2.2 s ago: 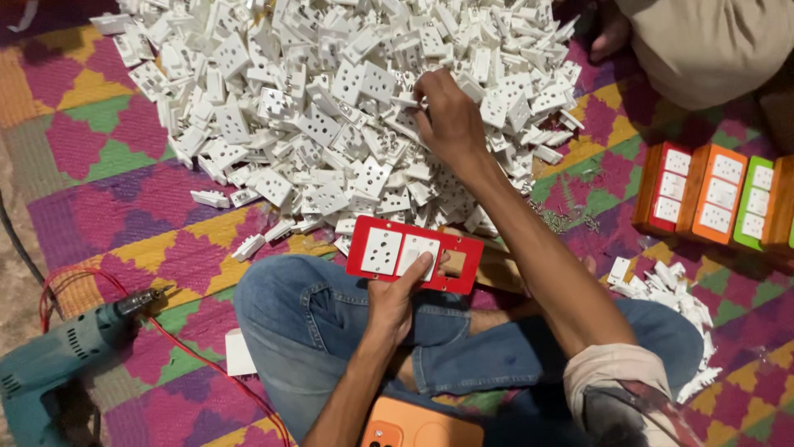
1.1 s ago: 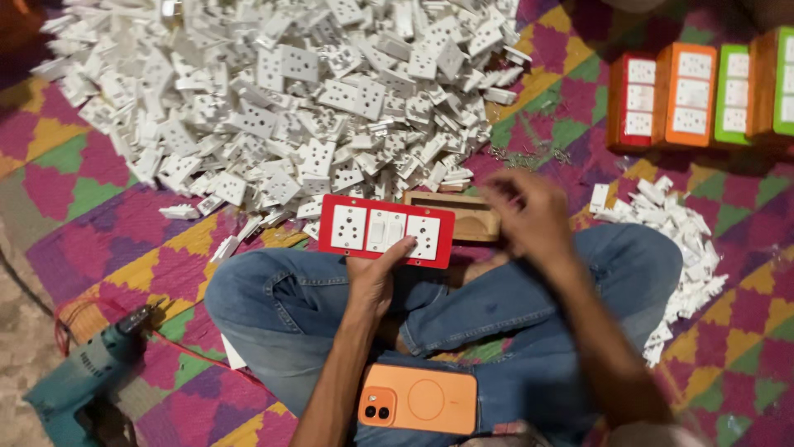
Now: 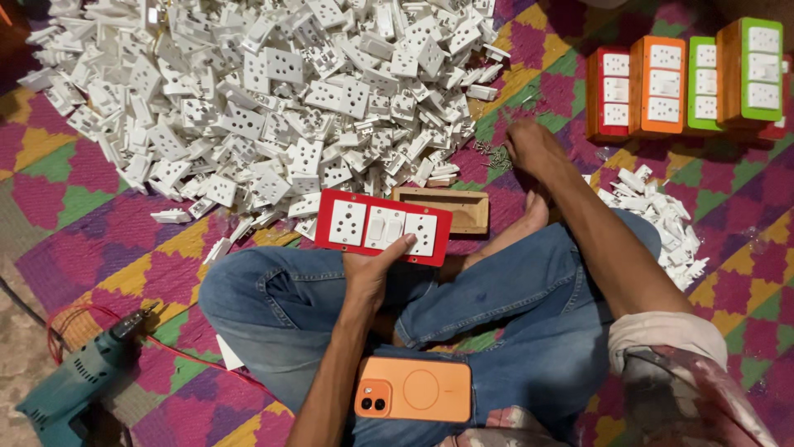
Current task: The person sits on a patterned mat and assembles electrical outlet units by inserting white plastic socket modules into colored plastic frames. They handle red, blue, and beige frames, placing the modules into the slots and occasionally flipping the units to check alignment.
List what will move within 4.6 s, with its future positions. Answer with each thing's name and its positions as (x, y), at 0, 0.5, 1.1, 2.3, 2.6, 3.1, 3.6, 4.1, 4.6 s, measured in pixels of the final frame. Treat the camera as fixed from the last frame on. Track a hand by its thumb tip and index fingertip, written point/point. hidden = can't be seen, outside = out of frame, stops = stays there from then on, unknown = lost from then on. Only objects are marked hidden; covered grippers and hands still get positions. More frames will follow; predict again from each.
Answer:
red switchboard faceplate: (383, 228) (382, 230) (393, 233) (394, 232) (392, 233) (385, 229) (435, 211) (437, 233) (414, 215)
white socket module: (419, 235) (421, 238) (432, 241) (426, 237) (425, 238) (422, 236) (456, 213) (463, 229) (427, 215)
left hand: (410, 242)/(394, 223) (411, 247)/(396, 226) (423, 247)/(408, 229) (421, 244)/(409, 235) (420, 244)/(407, 233) (416, 241)/(402, 229) (446, 255)/(439, 225) (446, 261)/(457, 231) (423, 236)/(399, 206)
right hand: (510, 146)/(514, 143) (501, 135)/(505, 131) (449, 223)/(449, 219) (438, 226)/(439, 219) (437, 228)/(446, 217) (443, 223)/(443, 206) (472, 197)/(468, 195) (470, 204)/(462, 206) (523, 166)/(523, 159)

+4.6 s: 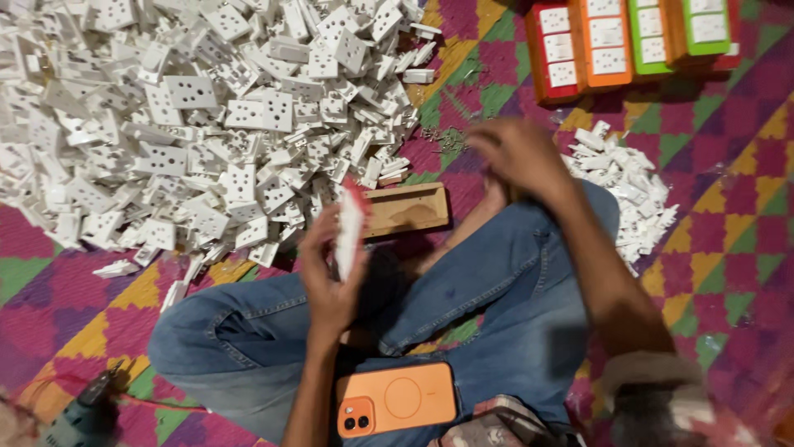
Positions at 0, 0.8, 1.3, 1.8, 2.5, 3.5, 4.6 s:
red switchboard faceplate: (352, 231) (315, 244) (319, 249) (333, 250) (356, 253) (359, 254) (346, 251)
white socket module: (374, 222) (303, 210) (307, 216) (323, 215) (352, 219) (355, 221) (337, 216)
left hand: (367, 251)/(334, 224) (280, 241)/(312, 212) (280, 244)/(316, 216) (296, 240)/(329, 218) (327, 237)/(352, 220) (330, 237)/(349, 230) (306, 240)/(340, 224)
right hand: (471, 147)/(471, 138) (498, 120)/(500, 114) (498, 113)/(505, 108) (427, 181)/(428, 174) (376, 222)/(373, 211) (376, 222)/(375, 212) (367, 248)/(360, 234)

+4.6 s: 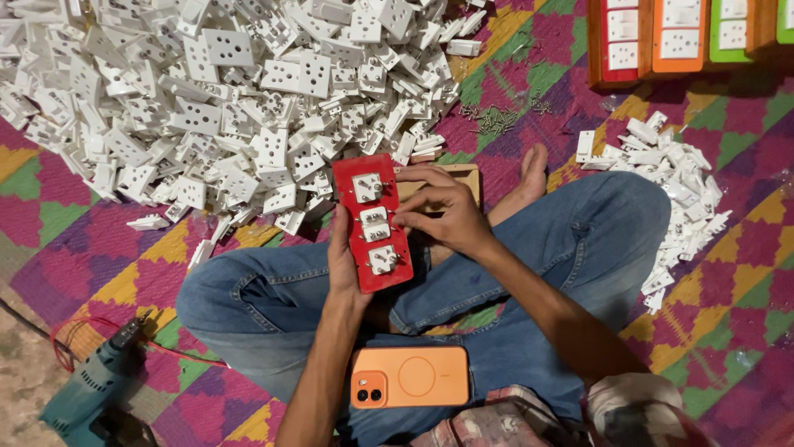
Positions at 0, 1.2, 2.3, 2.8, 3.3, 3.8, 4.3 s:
red switchboard faceplate: (373, 223) (373, 223) (379, 226) (377, 226) (381, 227) (392, 233) (383, 245)
white socket module: (367, 187) (369, 189) (375, 189) (374, 190) (381, 190) (381, 202) (373, 216)
left hand: (335, 209)/(370, 195) (338, 210)/(375, 196) (346, 210)/(385, 199) (343, 210)/(384, 198) (354, 209)/(362, 198) (381, 212)/(336, 193) (385, 214)/(352, 195)
right hand: (396, 222)/(391, 206) (396, 229)/(394, 188) (398, 226)/(395, 185) (396, 220)/(404, 192) (408, 202)/(405, 183) (400, 229)/(390, 193) (419, 232)/(410, 201)

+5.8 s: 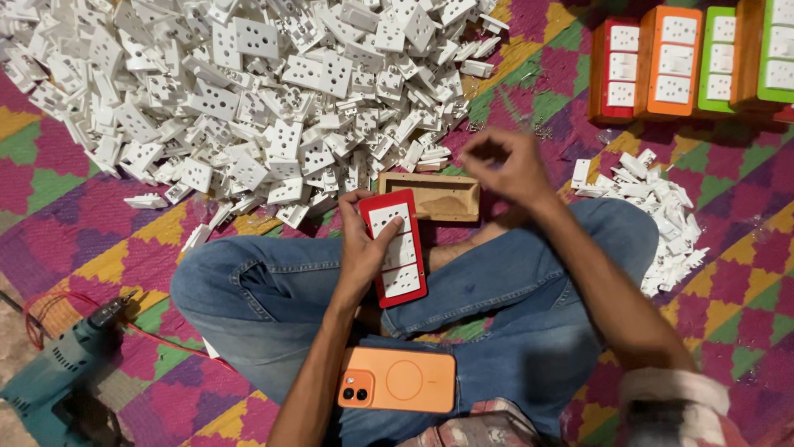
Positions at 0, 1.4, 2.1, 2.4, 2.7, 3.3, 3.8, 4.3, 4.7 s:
red switchboard faceplate: (395, 248) (394, 241) (435, 233) (454, 248) (470, 267) (408, 206) (345, 180) stops
white socket module: (390, 221) (386, 214) (408, 211) (420, 230) (426, 259) (383, 204) (344, 153) stops
left hand: (399, 219)/(371, 196) (393, 214)/(362, 193) (430, 242)/(402, 197) (447, 282)/(425, 218) (454, 303)/(433, 252) (379, 226)/(380, 218) (314, 210)/(360, 191) stops
right hand: (467, 161)/(468, 154) (409, 256)/(411, 225) (440, 217)/(429, 205) (456, 228)/(441, 217) (463, 235)/(450, 238) (551, 108)/(553, 103) (547, 127)/(535, 110) (546, 124)/(545, 115) (552, 127)/(565, 123)

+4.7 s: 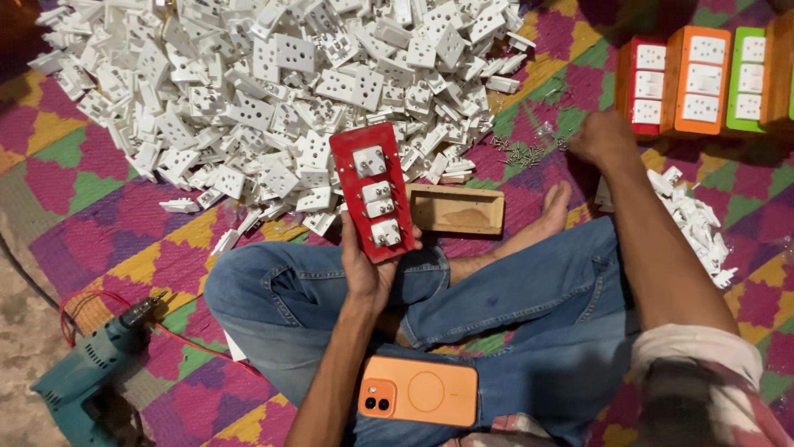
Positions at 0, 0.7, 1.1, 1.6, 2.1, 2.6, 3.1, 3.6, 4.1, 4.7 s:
red switchboard faceplate: (373, 191) (385, 188) (387, 190) (391, 193) (391, 192) (383, 193) (382, 191) (387, 191) (385, 190) (415, 200)
white socket module: (368, 161) (382, 157) (384, 159) (389, 161) (389, 161) (378, 162) (377, 160) (381, 160) (381, 160) hidden
left hand: (340, 214)/(391, 201) (352, 211)/(394, 200) (355, 213)/(391, 198) (358, 213)/(393, 200) (357, 213)/(395, 201) (350, 214)/(395, 200) (350, 214)/(388, 198) (351, 213)/(392, 198) (351, 212)/(393, 198) (414, 229)/(411, 207)
right hand: (573, 141)/(586, 137) (444, 233)/(446, 219) (419, 233)/(418, 222) (418, 234)/(418, 223) (417, 238)/(424, 228) (411, 258)/(419, 234) (410, 258)/(424, 236) (412, 258)/(421, 231) (411, 255)/(425, 234) (415, 252)/(432, 227)

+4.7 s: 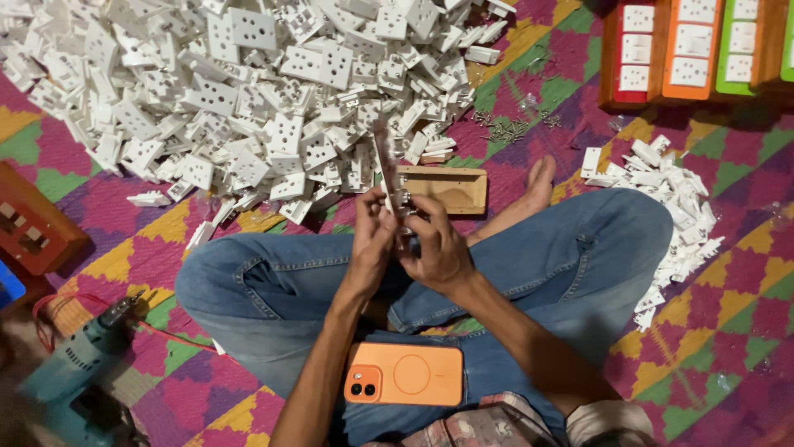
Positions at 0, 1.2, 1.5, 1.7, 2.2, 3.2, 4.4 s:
red switchboard faceplate: (391, 184) (423, 181) (433, 180) (437, 182) (433, 186) (492, 168) hidden
wooden switchboard box: (439, 190) hidden hidden hidden (433, 200) (481, 157) hidden
white socket module: hidden (387, 179) (402, 177) (408, 181) (408, 186) (466, 162) hidden
left hand: (390, 214)/(388, 190) (406, 211)/(411, 209) (425, 219)/(422, 215) (427, 219)/(421, 223) (428, 222)/(420, 223) (384, 197)/(390, 209) (415, 196)/(408, 195)
right hand: (393, 237)/(408, 211) (463, 213)/(466, 153) (462, 218)/(466, 153) (474, 219)/(476, 160) (467, 217)/(462, 163) (508, 200)/(524, 142) (644, 81)/(662, 59)

